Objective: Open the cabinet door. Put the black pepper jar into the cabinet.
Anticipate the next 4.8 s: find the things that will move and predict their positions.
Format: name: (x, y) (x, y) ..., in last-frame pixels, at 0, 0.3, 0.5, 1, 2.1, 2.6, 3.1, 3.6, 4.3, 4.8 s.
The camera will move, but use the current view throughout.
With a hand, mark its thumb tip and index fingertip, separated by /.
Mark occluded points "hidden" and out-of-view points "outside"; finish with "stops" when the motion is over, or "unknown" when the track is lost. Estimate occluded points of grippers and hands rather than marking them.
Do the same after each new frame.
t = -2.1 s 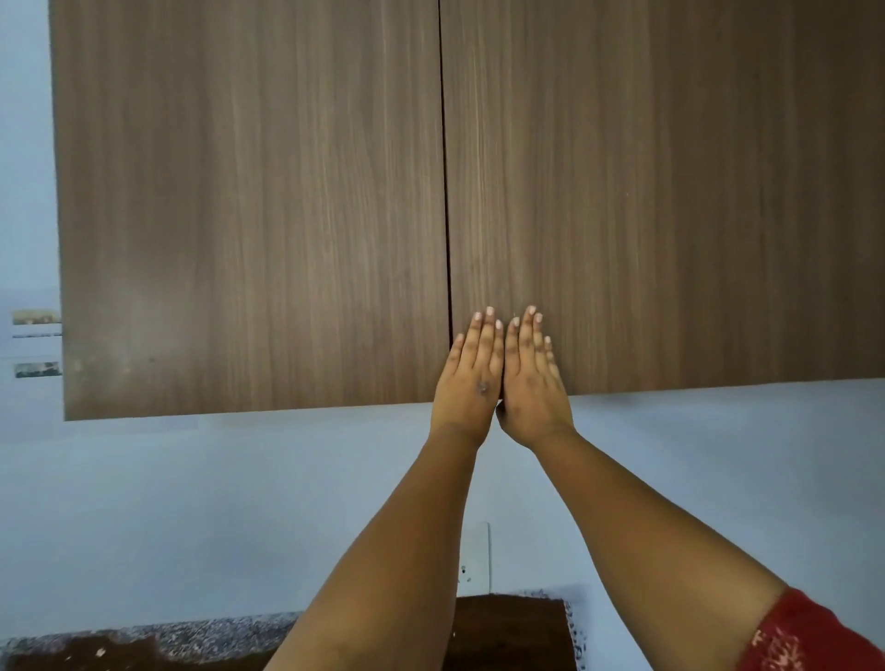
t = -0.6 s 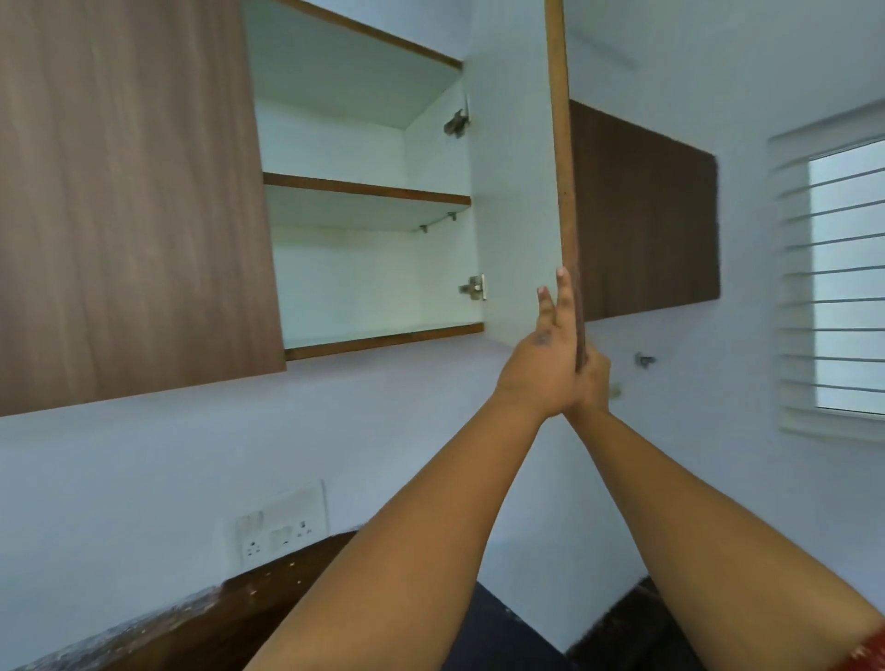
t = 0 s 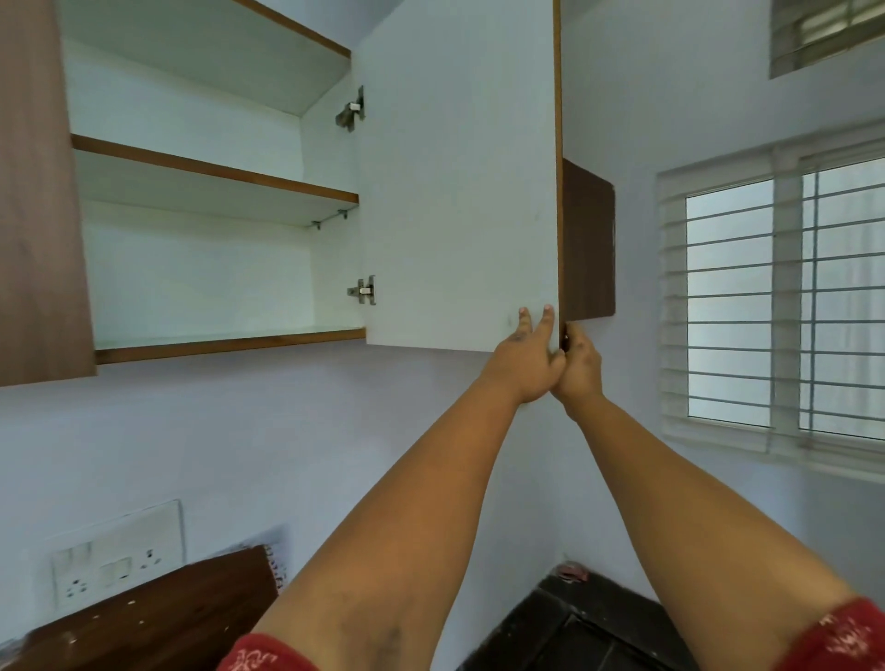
wooden cabinet door with white inner face: (460, 177) (472, 184) (476, 195) (445, 219) (445, 219) (445, 219) (445, 219) (445, 219) (445, 219) hidden
wooden cabinet door with white inner face: (39, 194) (39, 194) (39, 194) (39, 194) outside outside outside hidden outside outside
left hand: (561, 348)/(548, 302) (567, 338)/(557, 303) (545, 338)/(538, 298) (357, 328)/(333, 277) (100, 376)/(13, 299) (36, 392)/outside unknown
right hand: (561, 326)/(542, 338) (580, 326)/(555, 328) (545, 336)/(585, 298) (369, 324)/(386, 282) (58, 319)/(82, 314) outside unknown

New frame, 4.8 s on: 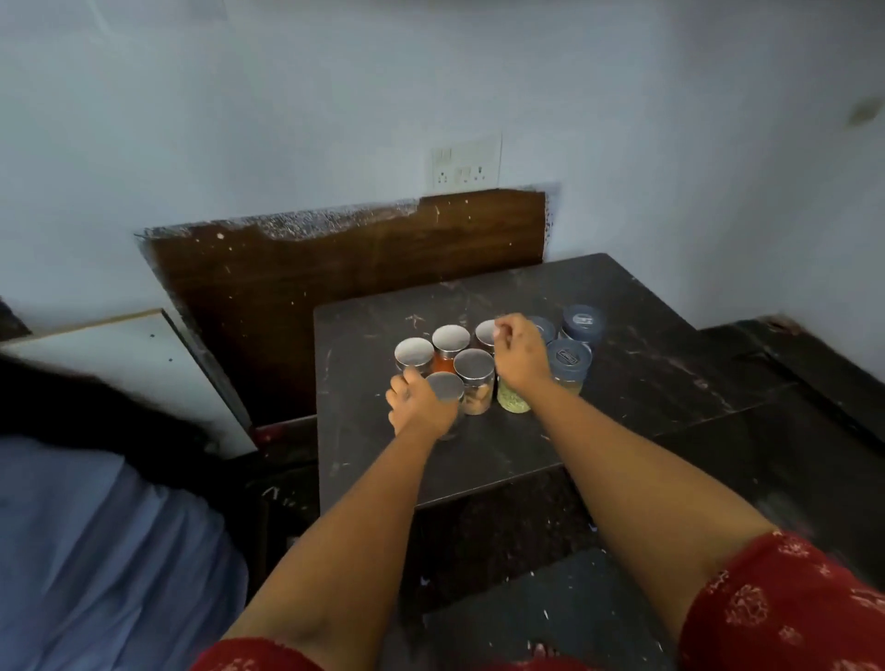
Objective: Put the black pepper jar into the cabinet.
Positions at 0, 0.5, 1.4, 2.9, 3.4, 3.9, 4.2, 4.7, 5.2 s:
black pepper glass jar with steel lid: (445, 403) (447, 394) (470, 299) (432, 190) (433, 164) outside outside outside outside
left hand: (457, 396)/(408, 368) (465, 385)/(424, 377) (478, 266)/(445, 299) (410, 174)/(412, 189) (406, 145)/(425, 159) outside outside outside outside
right hand: (500, 330)/(499, 325) (486, 343)/(482, 350) (479, 273)/(461, 300) (424, 165)/(429, 184) (446, 138)/(422, 158) outside outside outside outside

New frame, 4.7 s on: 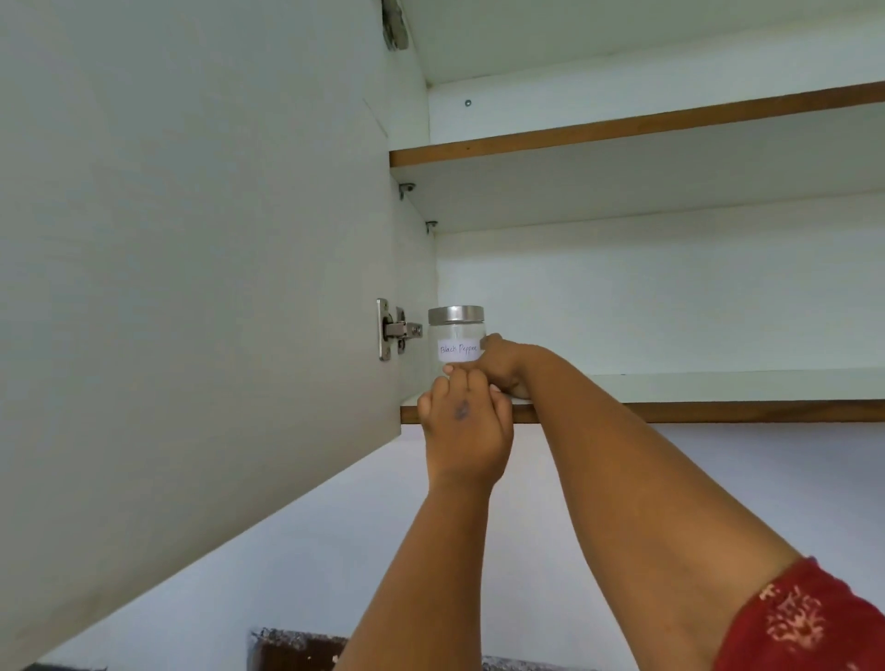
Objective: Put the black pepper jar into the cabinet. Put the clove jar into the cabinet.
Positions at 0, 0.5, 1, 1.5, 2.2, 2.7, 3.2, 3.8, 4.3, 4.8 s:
left hand: (486, 387)/(482, 396) (481, 390)/(478, 404) (505, 400)/(487, 402) (583, 551)/(507, 437) outside outside outside outside outside outside
right hand: (435, 373)/(471, 357) (482, 379)/(484, 384) (490, 389)/(510, 372) (547, 483)/(560, 411) outside outside outside outside outside outside

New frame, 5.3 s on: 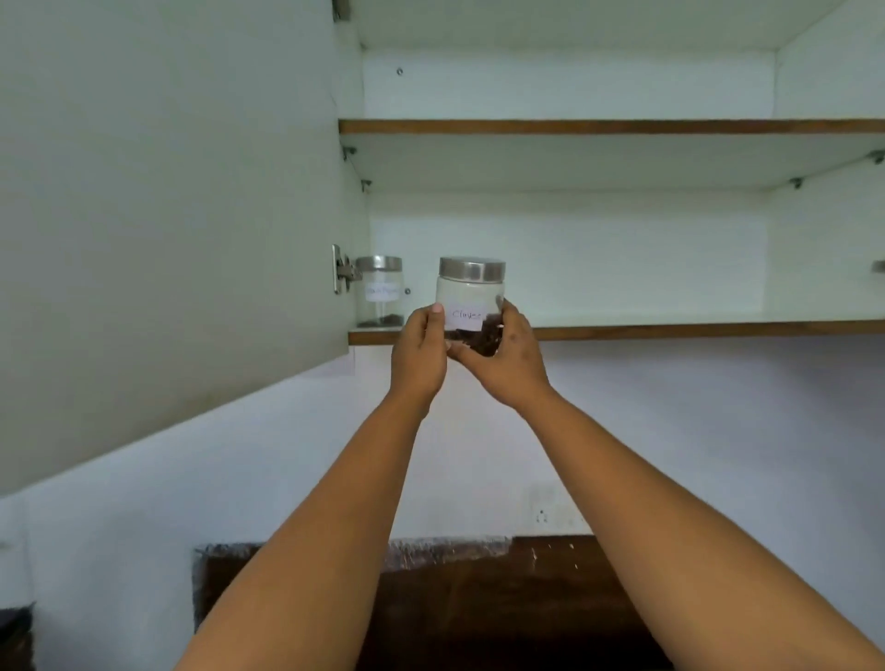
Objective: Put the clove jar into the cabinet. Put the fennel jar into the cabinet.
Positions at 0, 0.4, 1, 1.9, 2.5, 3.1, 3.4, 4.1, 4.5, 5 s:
clove glass jar with steel lid: (470, 304) (458, 286) (430, 288) stops
left hand: (435, 304)/(451, 309) (431, 349)/(416, 321) (414, 364)/(416, 309) (438, 382)/(414, 322) outside/(536, 610) outside outside outside outside outside
right hand: (443, 344)/(484, 301) (436, 319)/(471, 300) (420, 315)/(444, 312) (470, 356)/(474, 319) outside/(629, 652) outside outside outside outside outside

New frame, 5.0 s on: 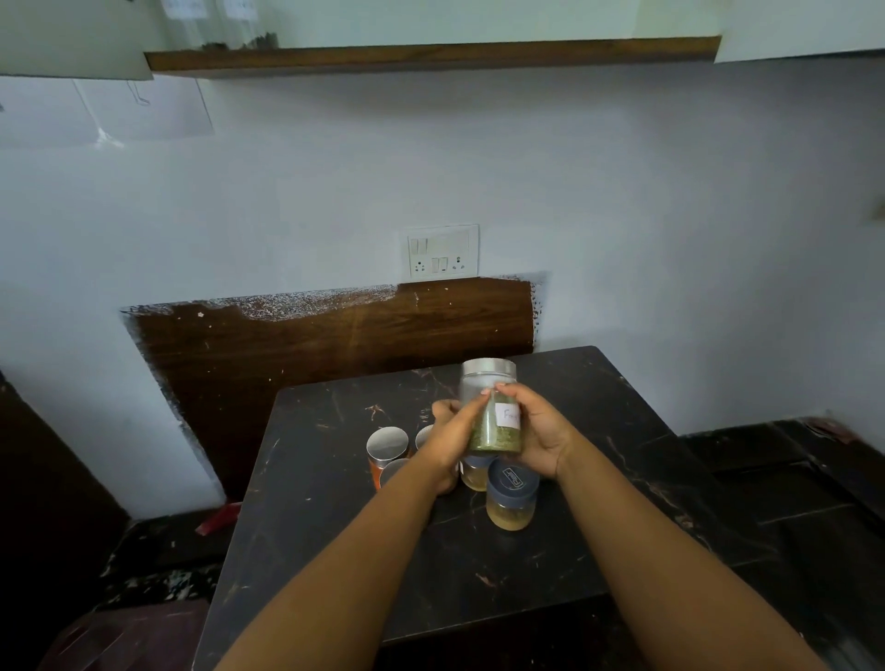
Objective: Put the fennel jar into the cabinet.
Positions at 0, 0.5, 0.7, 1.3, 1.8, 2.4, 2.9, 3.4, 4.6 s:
green fennel glass jar with steel lid: (491, 405) (486, 395) (478, 396) (428, 352) (325, 3) outside (294, 3) (291, 3) hidden
left hand: (493, 394)/(471, 405) (467, 376)/(464, 394) (455, 382)/(460, 395) (383, 334)/(428, 355) (300, 9)/(308, 20) (247, 45)/(241, 62) (247, 44)/(237, 57) (251, 49)/(238, 59) (369, 328)/(354, 306)
right hand: (492, 388)/(472, 395) (506, 371)/(477, 381) (504, 378)/(479, 383) (415, 369)/(422, 353) (302, 49)/(352, 18) (291, 38)/(330, 24) (284, 47)/(326, 34) (286, 47)/outside (408, 348)/(415, 341)

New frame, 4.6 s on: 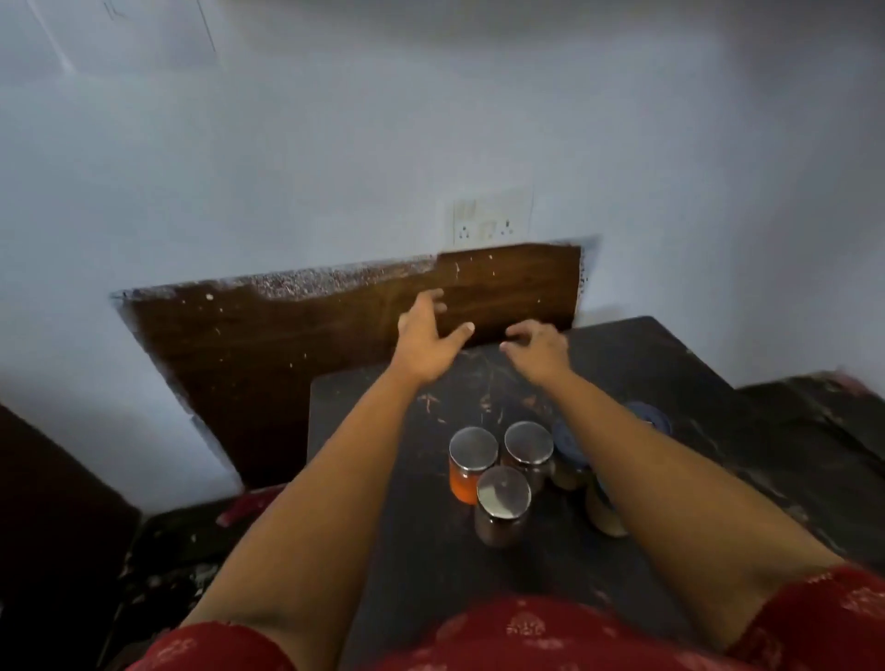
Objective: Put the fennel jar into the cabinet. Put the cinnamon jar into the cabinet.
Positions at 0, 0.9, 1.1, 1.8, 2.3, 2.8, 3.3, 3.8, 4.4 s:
cinnamon glass jar with steel lid: (502, 505) (532, 456) (572, 435) (622, 411) (637, 399) (642, 385) (620, 303) outside outside
left hand: (468, 323)/(440, 295) (534, 411)/(525, 428) (616, 437)/(563, 424) (665, 414)/(597, 405) (638, 367)/(623, 377) (622, 360)/(626, 370) (635, 287)/(587, 282) outside outside
right hand: (503, 343)/(506, 333) (530, 438)/(557, 411) (613, 368)/(579, 397) (646, 382)/(615, 391) (669, 371)/(632, 377) (678, 354)/(628, 362) (600, 350)/(631, 274) outside outside

